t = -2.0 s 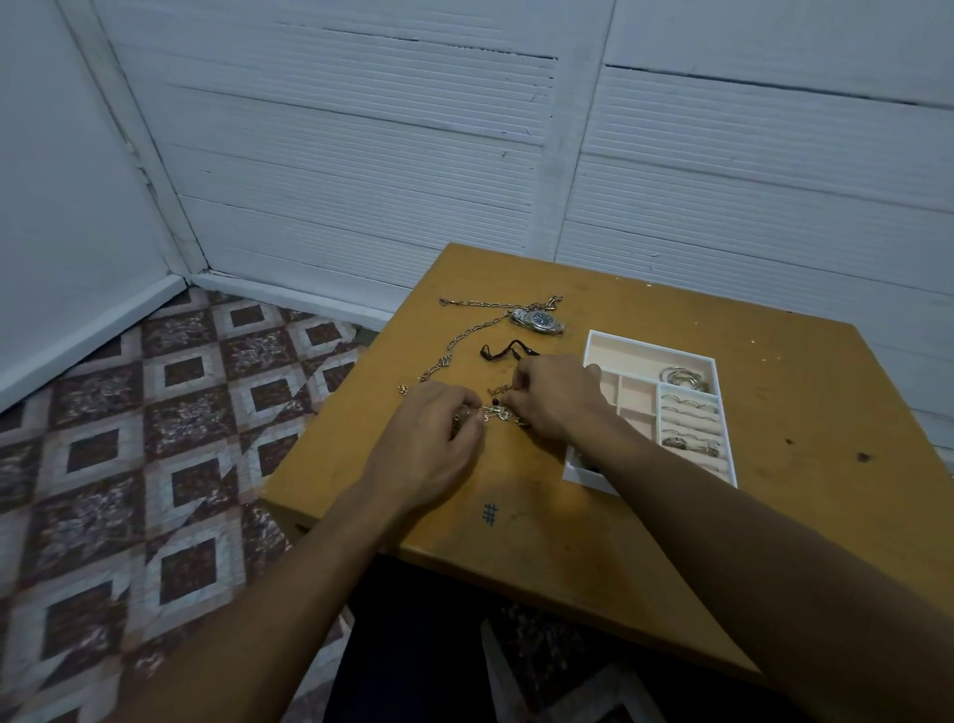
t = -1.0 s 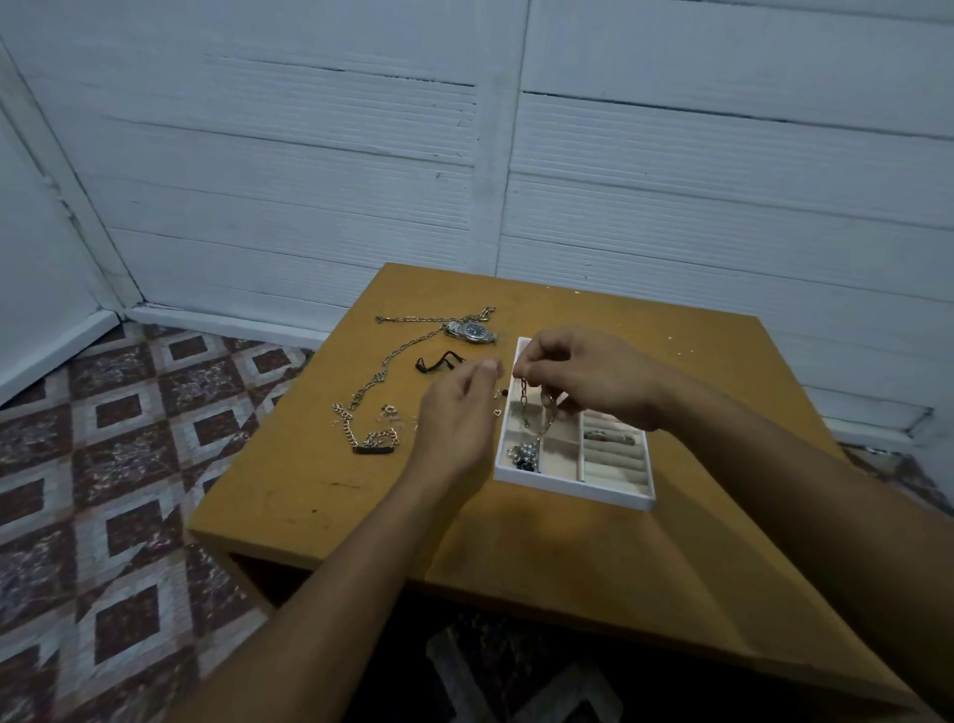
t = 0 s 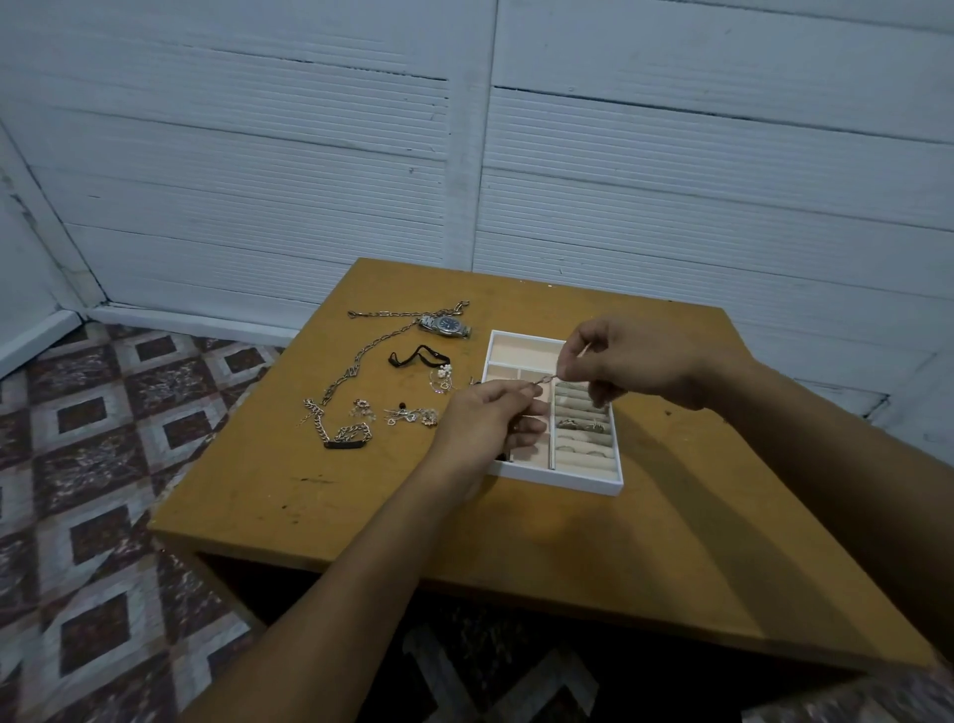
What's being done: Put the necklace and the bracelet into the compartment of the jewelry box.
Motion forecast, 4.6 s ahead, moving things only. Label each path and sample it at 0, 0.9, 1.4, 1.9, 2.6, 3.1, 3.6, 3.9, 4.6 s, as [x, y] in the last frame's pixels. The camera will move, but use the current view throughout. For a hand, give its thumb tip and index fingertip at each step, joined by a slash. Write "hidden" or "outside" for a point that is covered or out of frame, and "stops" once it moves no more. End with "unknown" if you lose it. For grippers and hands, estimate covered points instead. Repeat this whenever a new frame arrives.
gold chain bracelet: [547, 382] [531, 421] [539, 438] [532, 456] stops
chain bracelet with black plate: [343, 437] [343, 437] [343, 437] [343, 437] [343, 437] [337, 438] [341, 443] [351, 436] [359, 421]
left hand: [533, 392]/[545, 394] [509, 385]/[541, 404] [514, 375]/[542, 397] [510, 377]/[532, 394] [365, 418]/[374, 416] [337, 463]/[340, 454] [336, 463]/[339, 438] [342, 440]/[340, 417] [322, 385]/[362, 398]
right hand: [556, 369]/[559, 373] [566, 428]/[547, 423] [553, 420]/[544, 409] [550, 417]/[549, 409] [419, 437]/[404, 409] [351, 443]/[348, 435] [358, 441]/[358, 445] [364, 423]/[367, 435] [376, 395]/[373, 415]

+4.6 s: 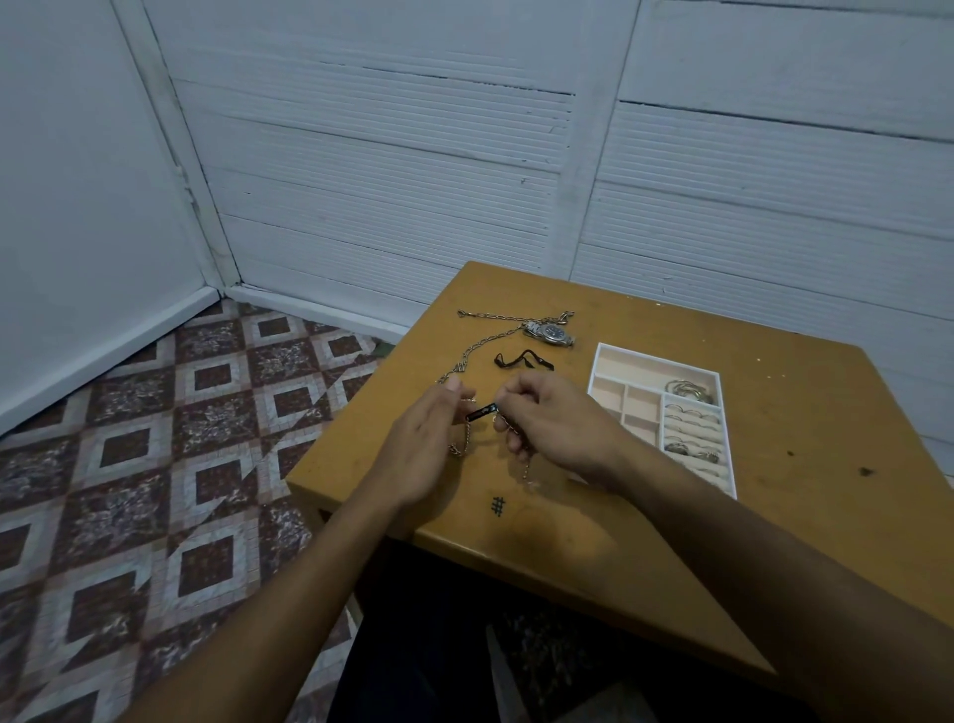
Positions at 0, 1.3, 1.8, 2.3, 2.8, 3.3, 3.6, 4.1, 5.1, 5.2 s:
chain bracelet with black plate: [481, 413] [559, 378] [562, 388] [563, 388] [624, 401] [600, 379] [588, 429] [641, 459] [635, 452] [640, 438]
left hand: [455, 375]/[483, 392] [551, 419]/[573, 443] [537, 388]/[591, 408] [535, 379]/[574, 387] [602, 407]/[664, 451] [567, 370]/[642, 397] [539, 359]/[598, 373] [605, 385]/[669, 402] [625, 378]/[680, 422] [635, 396]/[668, 429]
right hand: [498, 391]/[493, 409] [584, 291]/[575, 299] [582, 336]/[575, 344] [627, 337]/[616, 348] [645, 310]/[635, 322] [637, 309]/[625, 317] [635, 410]/[627, 419] [627, 418]/[625, 416] [639, 420]/[653, 420] [665, 377]/[674, 382]

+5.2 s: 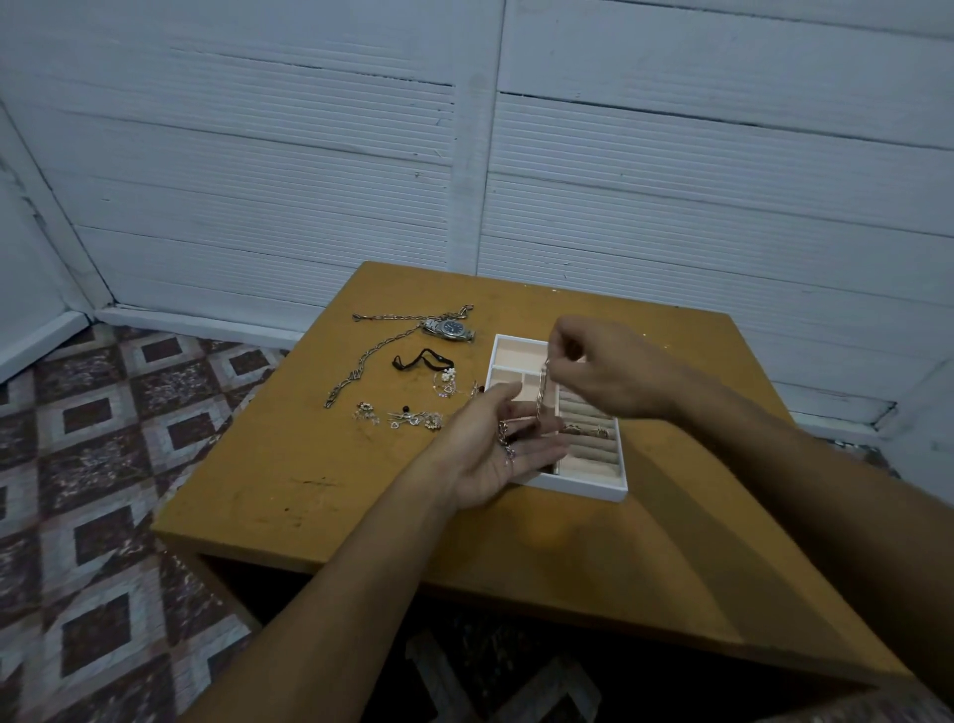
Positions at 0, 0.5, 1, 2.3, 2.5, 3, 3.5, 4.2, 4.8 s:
chain bracelet with black plate: [523, 428] [545, 380] [514, 427] [523, 444] [530, 453] [530, 453] [530, 452] [526, 461] [526, 461]
black cord bracelet: [423, 359] [423, 359] [423, 359] [423, 359] [423, 359] [423, 359] [423, 359] [414, 361] [401, 358]
left hand: [521, 386]/[555, 413] [560, 411]/[580, 437] [490, 375]/[517, 366] [513, 363]/[553, 392] [517, 362]/[556, 392] [537, 379]/[560, 402] [489, 444]/[492, 446] [394, 463]/[398, 437] [393, 452]/[400, 429]
right hand: [543, 364]/[552, 368] [564, 275]/[560, 285] [571, 420]/[564, 424] [548, 406]/[542, 393] [542, 420]/[544, 403] [566, 444]/[566, 419] [533, 453]/[533, 433] [428, 362]/[423, 346] [420, 345]/[410, 342]

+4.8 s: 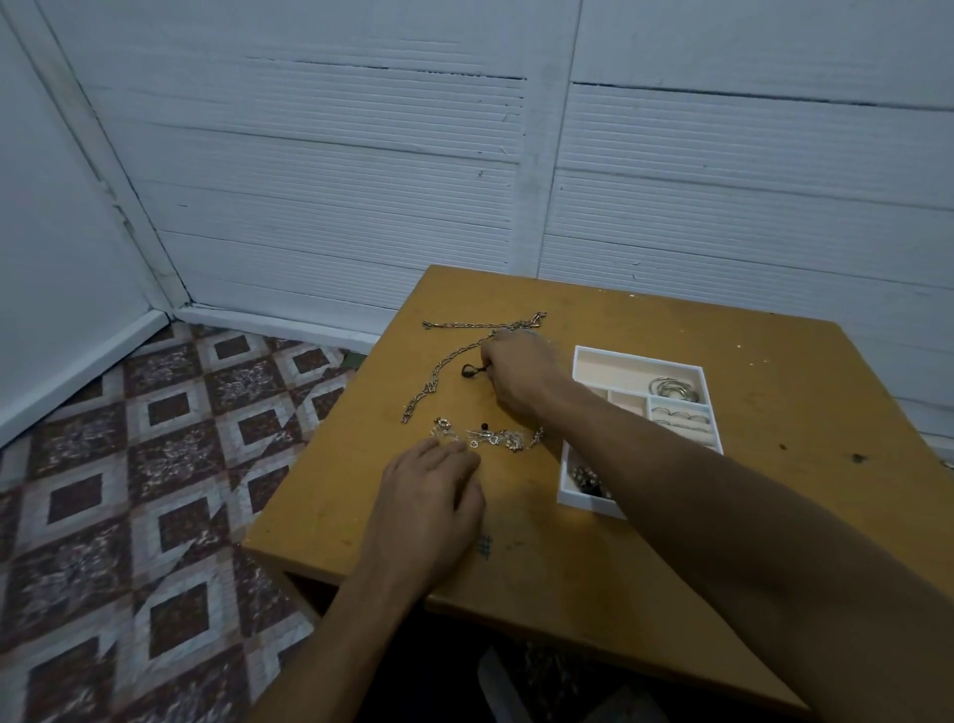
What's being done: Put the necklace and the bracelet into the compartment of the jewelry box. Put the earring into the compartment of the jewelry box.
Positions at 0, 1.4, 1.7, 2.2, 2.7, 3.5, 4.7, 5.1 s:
black cord bracelet: [475, 370] [574, 392] [575, 396] [589, 406] [584, 407] hidden [589, 405] [589, 405]
small white and gold earring: [525, 405] [525, 405] [525, 405] [525, 405] [525, 405] [525, 405] [557, 360] [578, 373]
left hand: [478, 477]/[483, 450] [569, 439]/[578, 432] [571, 439]/[579, 440] [572, 438]/[578, 427] [574, 435]/[573, 413] [502, 382]/[498, 369] [524, 403]/[518, 382] [512, 379]/[509, 373]
right hand: [497, 358]/[486, 354] [591, 396]/[576, 392] [587, 393]/[558, 370] [586, 393]/[581, 396] [587, 398]/[579, 395] [548, 383]/[538, 383] [568, 346]/[570, 354] [591, 356]/[591, 359]

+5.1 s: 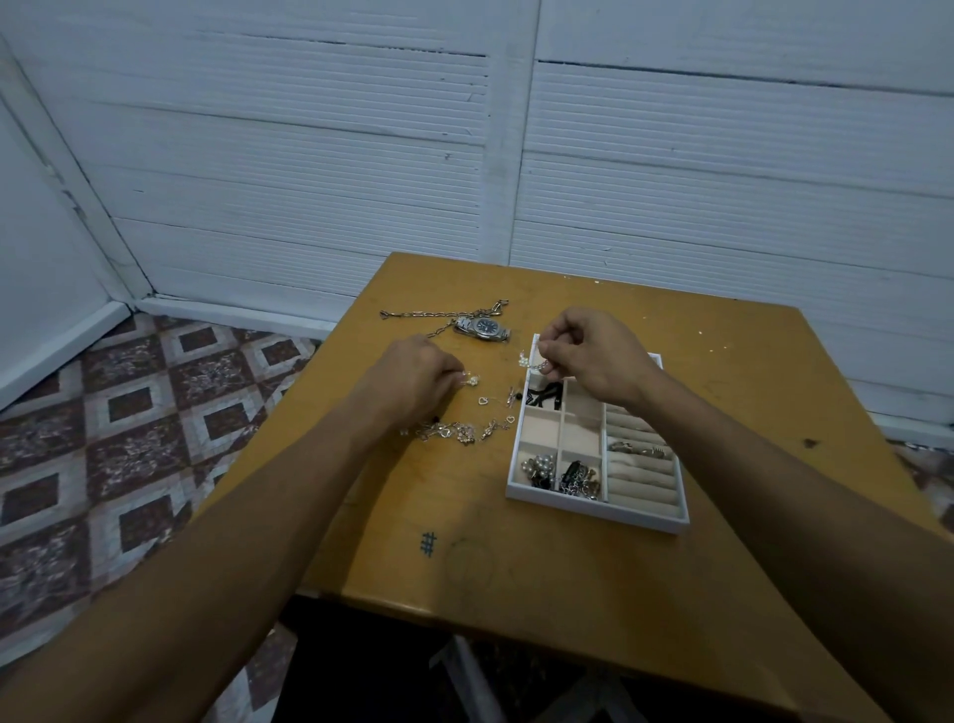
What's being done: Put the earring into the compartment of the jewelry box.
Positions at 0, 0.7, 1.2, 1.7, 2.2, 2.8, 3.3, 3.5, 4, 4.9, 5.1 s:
small white and gold earring: [529, 362] [591, 397] [582, 402] [576, 408] [584, 409] stops
small white and gold earring: [470, 380] [502, 378] [512, 393] [534, 380] [576, 383] [587, 406] [577, 406] stops
gold dangling charm earring: [470, 432] [470, 432] [470, 432] [470, 432] [470, 432] [470, 432] [470, 432] [470, 432] [456, 430] [476, 414] [487, 415]
left hand: [465, 370]/[464, 363] [497, 354]/[502, 346] [512, 360]/[523, 356] [526, 361]/[535, 358] [568, 357]/[578, 363] [592, 394]/[597, 390] [560, 366]/[567, 356] [475, 370]/[484, 357] [383, 469]/[391, 451] [413, 405]/[433, 396] [427, 393]/[451, 386]
right hand: [543, 345]/[543, 348] [606, 376]/[597, 379] [587, 388]/[577, 392] [584, 395]/[575, 401] [631, 378]/[615, 383] [647, 387]/[630, 388] [629, 389]/[611, 389] [574, 405]/[559, 385] [451, 422]/[453, 410] [460, 376]/[469, 379] [469, 375]/[477, 377]

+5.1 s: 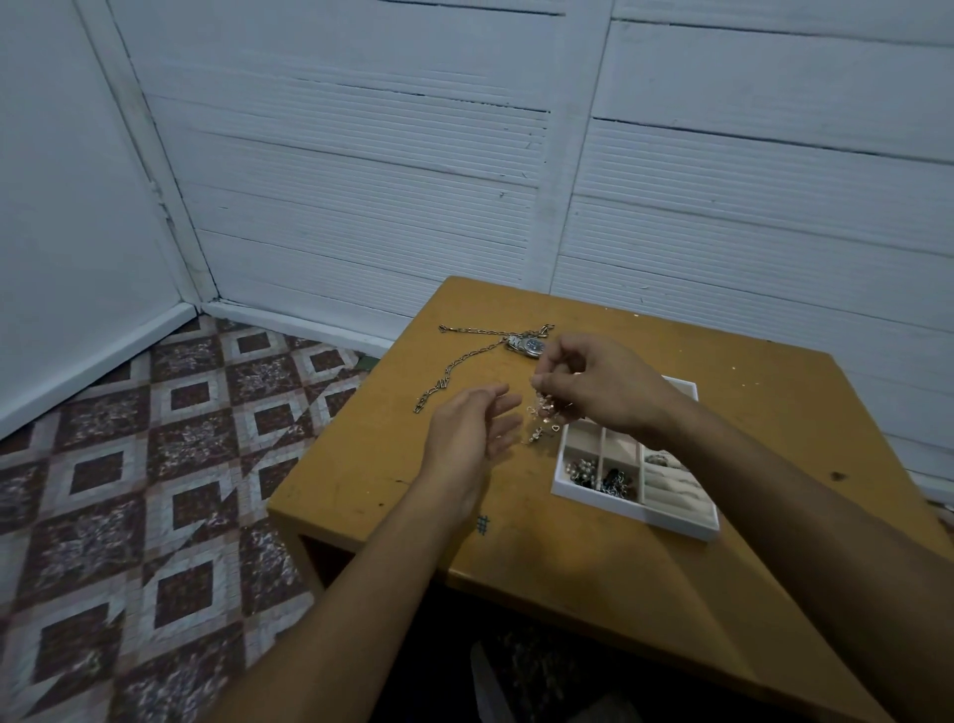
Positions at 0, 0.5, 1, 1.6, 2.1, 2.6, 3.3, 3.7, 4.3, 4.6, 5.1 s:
gold dangling charm earring: [544, 416] [566, 417] [612, 412] [629, 425] [622, 453] [622, 453] [622, 453] [622, 453] hidden hidden hidden
dangling earring with black bead: [491, 429] [491, 429] [491, 429] [491, 429] [491, 429] [491, 429] [485, 428] [487, 425] [516, 447] [511, 459] [529, 426]
left hand: [493, 392]/[513, 389] [525, 399]/[563, 404] [581, 397]/[604, 414] [614, 385]/[637, 410] [608, 390]/[627, 411] [573, 400]/[581, 410] [461, 474]/[459, 449] [463, 471]/[463, 442] [461, 472]/[462, 443] [463, 469]/[465, 438] [495, 431]/[503, 416]
right hand: [533, 379]/[540, 381] [577, 420]/[561, 398] [622, 415]/[610, 404] [644, 428]/[637, 414] [657, 440]/[638, 441] [614, 433]/[604, 431] [485, 415]/[494, 404] [490, 412]/[484, 418] [506, 404]/[498, 412] [507, 452]/[508, 445] [528, 408]/[520, 411]

